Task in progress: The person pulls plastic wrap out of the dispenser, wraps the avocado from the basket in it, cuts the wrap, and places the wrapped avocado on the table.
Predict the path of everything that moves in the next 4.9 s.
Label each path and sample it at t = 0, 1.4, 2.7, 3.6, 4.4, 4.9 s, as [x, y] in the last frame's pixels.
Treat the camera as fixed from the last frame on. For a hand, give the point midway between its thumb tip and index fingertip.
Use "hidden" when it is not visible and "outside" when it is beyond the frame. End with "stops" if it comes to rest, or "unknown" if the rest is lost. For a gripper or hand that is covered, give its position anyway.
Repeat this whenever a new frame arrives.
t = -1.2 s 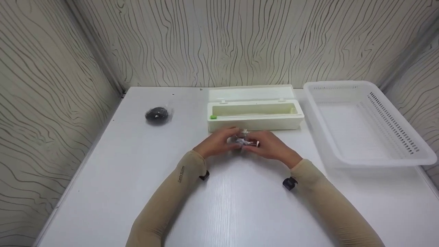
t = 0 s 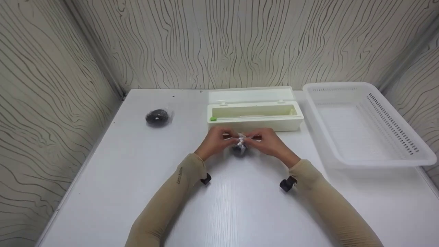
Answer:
right hand: [247, 144] [249, 145] [250, 147] [260, 134] [275, 124] [275, 124]

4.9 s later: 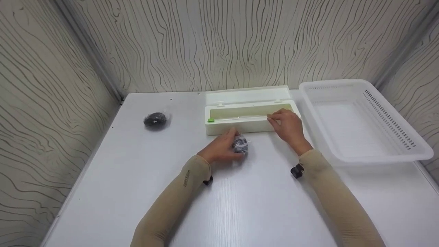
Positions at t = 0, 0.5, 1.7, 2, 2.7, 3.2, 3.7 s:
avocado wrapped in plastic wrap: [239, 145] [228, 142] [174, 135] [169, 138] [165, 139] stops
left hand: [247, 152] [235, 149] [183, 141] [176, 143] [171, 140] stops

